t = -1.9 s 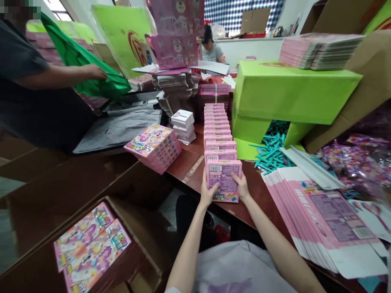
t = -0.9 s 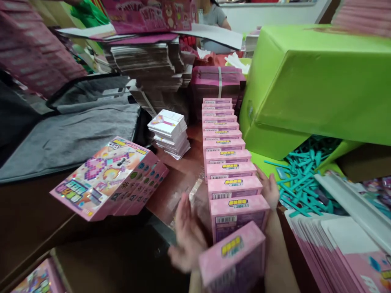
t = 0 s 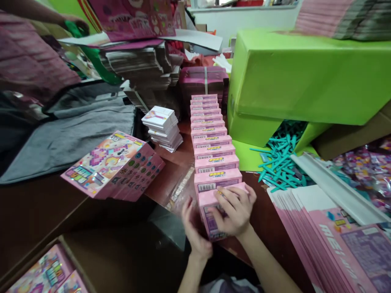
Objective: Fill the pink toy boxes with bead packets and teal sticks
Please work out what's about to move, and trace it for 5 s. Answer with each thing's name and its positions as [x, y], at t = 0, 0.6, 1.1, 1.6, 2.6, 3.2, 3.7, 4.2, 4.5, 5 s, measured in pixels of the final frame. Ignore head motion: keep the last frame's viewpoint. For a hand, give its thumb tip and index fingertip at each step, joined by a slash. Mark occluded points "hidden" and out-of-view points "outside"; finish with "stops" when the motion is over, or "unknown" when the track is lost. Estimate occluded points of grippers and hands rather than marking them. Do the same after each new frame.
pink toy box: [221, 212] [221, 214] [221, 225] stops
narrow folded white sticker backing: [339, 187] [339, 187] [332, 182] [312, 290] [253, 281] [247, 266] [243, 275] outside [239, 281] [240, 274]
left hand: [206, 237]/[192, 206] [221, 226]/[196, 209] [258, 290]/[245, 290] unknown
right hand: [211, 207]/[211, 195] [250, 234]/[265, 208] [359, 199]/[361, 194] outside [243, 290]/[234, 287] [224, 201]/[224, 202] [223, 250]/[219, 236] [221, 264]/[221, 260] [219, 261]/[213, 258] [215, 196]/[219, 190]

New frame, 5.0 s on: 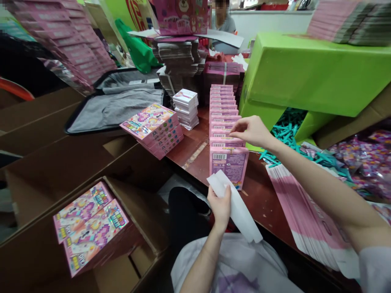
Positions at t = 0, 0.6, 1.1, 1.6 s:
narrow folded white sticker backing: [237, 207] [236, 205] [206, 226] [235, 193]
left hand: [228, 184]/[221, 182] [230, 184]/[224, 182] [207, 178]/[211, 183] [227, 181]/[223, 178]
right hand: [228, 138]/[230, 138] [228, 142]/[232, 142] [229, 141]/[229, 134] [244, 210]/[243, 185]

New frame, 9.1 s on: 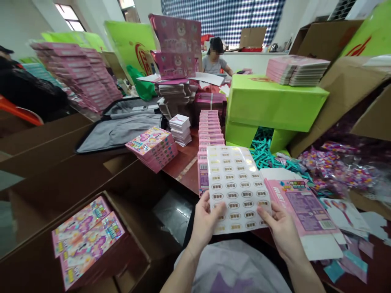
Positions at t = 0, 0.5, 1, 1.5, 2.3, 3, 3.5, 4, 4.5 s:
sheet of oval seal stickers: [237, 189] [225, 211] [195, 201] [188, 177] [175, 194] [175, 184] [194, 176] [204, 187] [203, 184]
left hand: [225, 202]/[222, 193] [206, 212]/[206, 217] [160, 184]/[171, 181] [195, 209]/[171, 194] [133, 200]/[140, 202] [134, 194]/[133, 208] [167, 183]/[155, 187] [174, 177]/[175, 179] [179, 178]/[174, 172]
right hand: [256, 210]/[254, 201] [243, 211]/[238, 207] [231, 200]/[220, 180] [206, 181]/[222, 163] [194, 191]/[191, 190] [209, 177]/[216, 160] [224, 169]/[223, 169] [229, 170]/[229, 174] [229, 174]/[228, 175]

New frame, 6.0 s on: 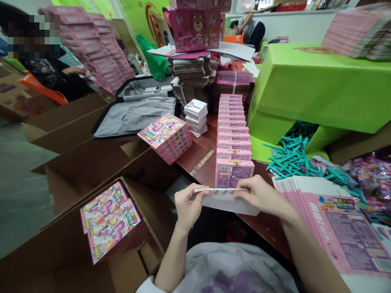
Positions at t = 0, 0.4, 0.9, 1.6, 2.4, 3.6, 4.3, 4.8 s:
sheet of oval seal stickers: [225, 200] [222, 200] [217, 202] [212, 205] [187, 191] [184, 170] [190, 171] [188, 171]
left hand: [207, 188]/[209, 190] [198, 187]/[199, 188] [186, 184]/[186, 186] [179, 181]/[178, 184] [226, 219]/[210, 196] [201, 171]/[190, 168] [203, 173]/[194, 169] [205, 172]/[195, 168]
right hand: [235, 193]/[237, 200] [237, 191]/[244, 200] [237, 191]/[241, 194] [242, 190]/[243, 195] [230, 184]/[236, 183] [226, 179]/[224, 182] [236, 145]/[237, 145] [219, 167]/[222, 164]

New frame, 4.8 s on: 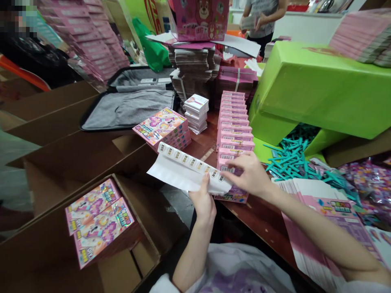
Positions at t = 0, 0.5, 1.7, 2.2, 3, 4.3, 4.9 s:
sheet of oval seal stickers: [189, 171] [187, 170] [191, 168] [182, 165] [196, 166] [189, 174] [199, 173]
left hand: [207, 173]/[196, 168] [207, 170]/[195, 166] [209, 171]/[198, 167] [202, 167]/[190, 164] [213, 169]/[201, 164] [195, 167]/[186, 165] [195, 163]/[188, 161]
right hand: [224, 168]/[227, 165] [223, 173]/[224, 169] [220, 163]/[222, 158] [238, 129]/[240, 131] [225, 144]/[224, 140] [222, 177]/[217, 181] [237, 118]/[238, 118]

